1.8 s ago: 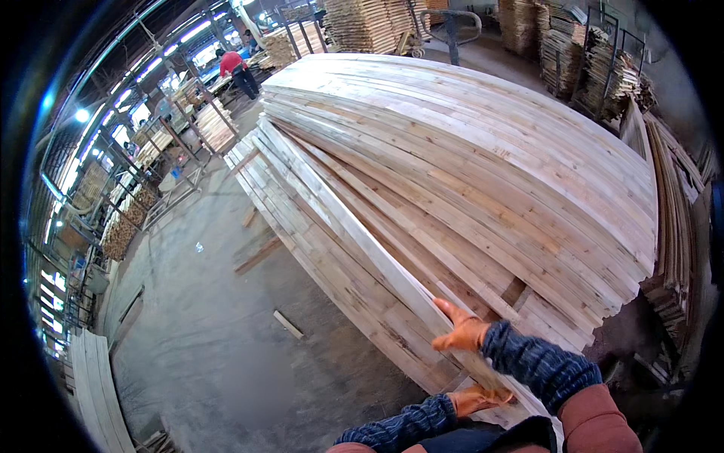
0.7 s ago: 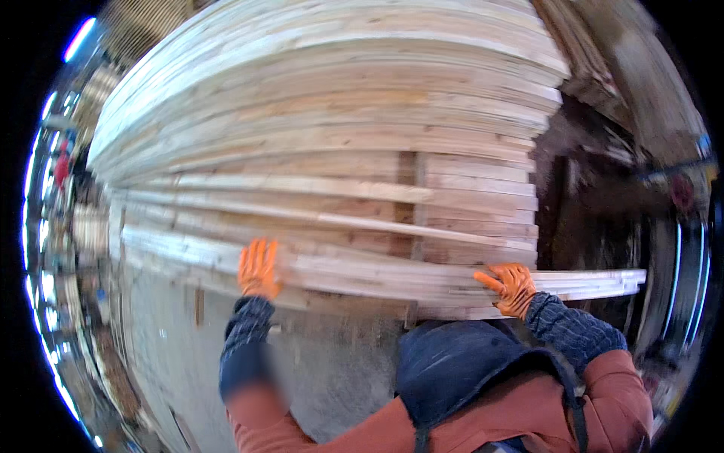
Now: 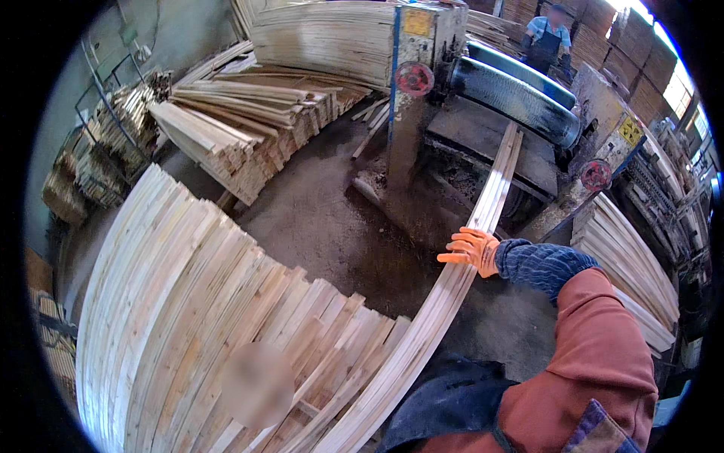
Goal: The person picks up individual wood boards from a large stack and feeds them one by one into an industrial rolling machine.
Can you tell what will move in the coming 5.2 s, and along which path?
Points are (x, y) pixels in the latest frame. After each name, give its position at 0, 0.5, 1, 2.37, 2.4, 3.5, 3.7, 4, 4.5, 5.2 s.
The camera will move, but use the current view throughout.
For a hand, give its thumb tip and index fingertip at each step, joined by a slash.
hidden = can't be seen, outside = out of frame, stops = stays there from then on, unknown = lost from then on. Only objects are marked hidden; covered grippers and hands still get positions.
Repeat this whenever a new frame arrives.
bundle of long pale wood boards: (413, 345) (489, 253) (457, 312) (462, 228) (462, 228) hidden hidden hidden hidden hidden
bundle of long pale wood boards: (283, 419) (283, 419) (283, 419) (283, 419) (283, 419) outside outside outside outside outside
left hand: outside (420, 379)/(387, 363) (378, 439)/(340, 424) (300, 446)/(285, 452) (301, 446)/(288, 452) (258, 430)/(268, 448) (256, 433)/(273, 450) (275, 438)/(286, 448) (269, 433)/(281, 444) outside
right hand: (476, 262)/(438, 257) (450, 301)/(423, 301) (485, 229)/(458, 214) (279, 354)/(255, 342) (274, 349)/(249, 337) (308, 371)/(275, 373) (316, 378)/(282, 374) (317, 376)/(306, 370) (320, 413)/(298, 387) (363, 380)/(319, 375)

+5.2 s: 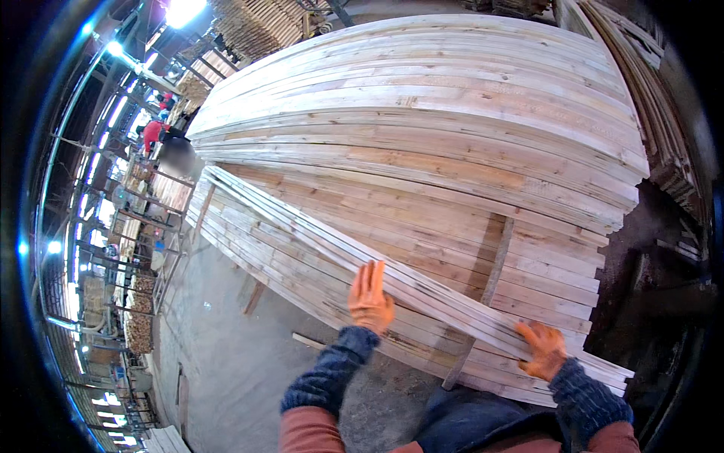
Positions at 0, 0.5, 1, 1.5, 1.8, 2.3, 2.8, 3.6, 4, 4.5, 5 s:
bundle of long pale wood boards: (379, 272) (499, 342) (622, 411) (634, 424) (645, 421) (649, 426) (632, 421) (665, 388) (665, 388) (665, 388) hidden
bundle of long pale wood boards: hidden hidden hidden hidden hidden hidden hidden (461, 192) (420, 191) (391, 223) (376, 208)
left hand: (385, 296)/(378, 262) (376, 292)/(382, 259) (521, 389)/(538, 359) (562, 414)/(588, 387) (495, 394)/(513, 361) (539, 417)/(565, 382) (468, 386)/(488, 355) (463, 367)/(462, 346) (414, 347)/(409, 327) (436, 234)/(414, 231) (437, 223)/(438, 226)
right hand: (522, 366)/(522, 326) (617, 423)/(633, 389) (618, 410)/(642, 376) (612, 405)/(627, 377) (632, 402)/(653, 376) (566, 407)/(577, 382) (613, 412)/(633, 378) (615, 239)/(612, 230) (607, 238)/(603, 237) (597, 308)/(599, 297) (542, 290)/(552, 265)

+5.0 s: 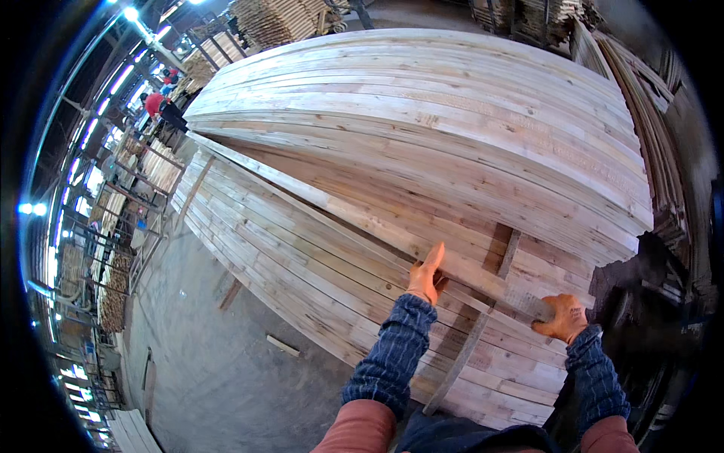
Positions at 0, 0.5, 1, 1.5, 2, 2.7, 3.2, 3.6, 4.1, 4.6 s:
bundle of long pale wood boards: (373, 224) (332, 280) (388, 353) (546, 437) outside (617, 451) outside outside outside hidden
bundle of long pale wood boards: hidden (390, 231) (390, 231) (390, 231) (390, 231) (390, 231) (390, 231) (390, 231) (390, 231) (358, 231)
left hand: (435, 249)/(434, 250) (463, 368)/(471, 362) (415, 366)/(419, 331) (405, 364)/(416, 344) (511, 433)/(534, 407) (466, 402)/(474, 369) (463, 430)/(487, 404) (462, 428)/(487, 402) (485, 412)/(493, 387) (431, 384)/(423, 359)
right hand: (532, 328)/(544, 303) (411, 346)/(411, 313) (529, 432)/(540, 395) outside/(598, 423) (557, 434)/(578, 416) (578, 437)/(604, 414) (558, 451)/(571, 423) (591, 436)/(602, 416) (526, 337)/(529, 308) (506, 314)/(499, 297)

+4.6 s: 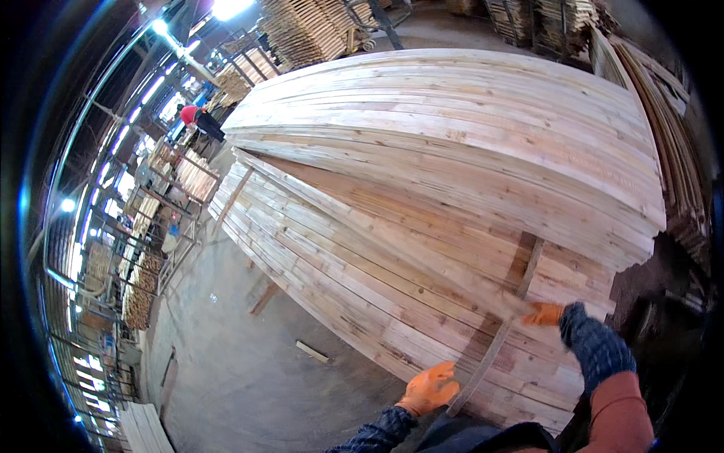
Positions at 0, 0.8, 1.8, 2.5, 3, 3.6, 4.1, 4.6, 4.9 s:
bundle of long pale wood boards: (390, 243) (385, 287) (532, 410) (595, 433) (573, 424) (562, 422) (602, 439) hidden hidden
left hand: (455, 384)/(449, 361) (489, 381)/(498, 378) (445, 359)/(461, 336) (547, 448)/(575, 418) (524, 429)/(545, 397) (457, 403)/(479, 370) (495, 432)/(525, 399) (499, 391)/(510, 369) (477, 377)/(480, 353)
right hand: (530, 321)/(524, 304) (447, 347)/(444, 322) outside/(617, 428) (596, 448)/(614, 419) (599, 447)/(621, 421) outside/(620, 422) (561, 442)/(572, 414) (585, 339)/(582, 329) (624, 281)/(613, 279)

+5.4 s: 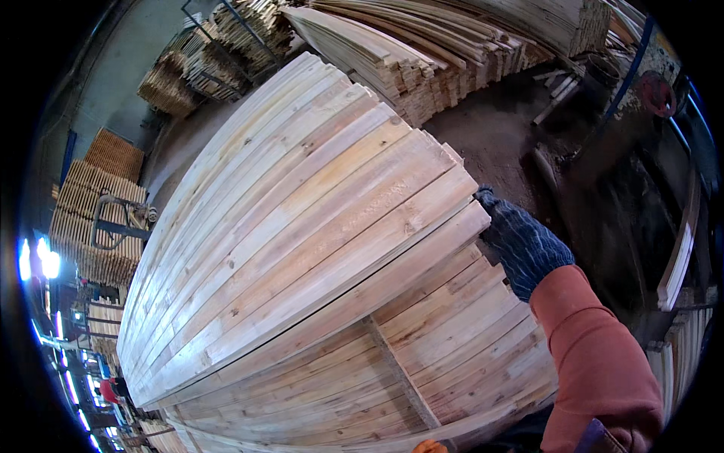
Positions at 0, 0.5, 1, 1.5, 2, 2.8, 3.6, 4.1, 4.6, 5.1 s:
thick batch of stacked wood boards: (311, 266) (300, 298) (320, 428) (271, 437) (281, 425) (301, 314) stops
bundle of long pale wood boards: hidden hidden hidden hidden hidden outside outside (500, 451) (479, 430) (429, 441)
left hand: (433, 449)/(432, 443) (400, 440)/(385, 430) (428, 438)/(361, 440) (413, 440)/(360, 451) outside (345, 447)/(334, 424) outside outside outside (410, 449)/(423, 438)
right hand: (453, 173)/(444, 177) (471, 194)/(460, 199) (520, 267)/(504, 273) (522, 293)/(503, 301) (527, 305)/(505, 319) (529, 443)/(511, 400) outside/(466, 443) (616, 393)/(604, 368) (601, 366)/(596, 342) (552, 358)/(543, 350)

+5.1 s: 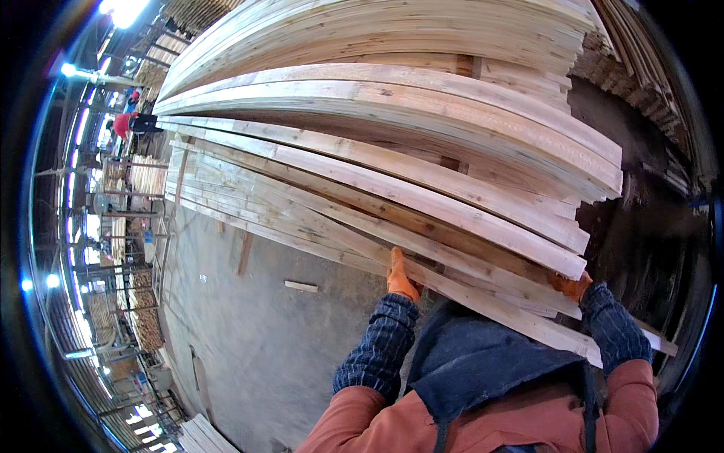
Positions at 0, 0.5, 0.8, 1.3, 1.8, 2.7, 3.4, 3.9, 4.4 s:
bundle of long pale wood boards: (413, 258) (400, 243) (411, 258) (461, 268) (470, 274) (462, 275) (570, 315) (599, 323) (532, 305)
left hand: (395, 250)/(407, 255) (391, 248)/(408, 237) (382, 250)/(399, 248) (402, 236)/(420, 232) (425, 237)/(431, 239) (337, 231)/(337, 192) (406, 267)/(414, 246) (528, 331)/(557, 292) (470, 310)/(494, 268)
right hand: (551, 276)/(548, 266) (538, 315)/(540, 295) (537, 328)/(542, 296) (568, 309)/(572, 277) (569, 307)/(572, 277) (571, 341)/(571, 298) (611, 347)/(622, 307) (597, 333)/(604, 303) (634, 339)/(647, 305)

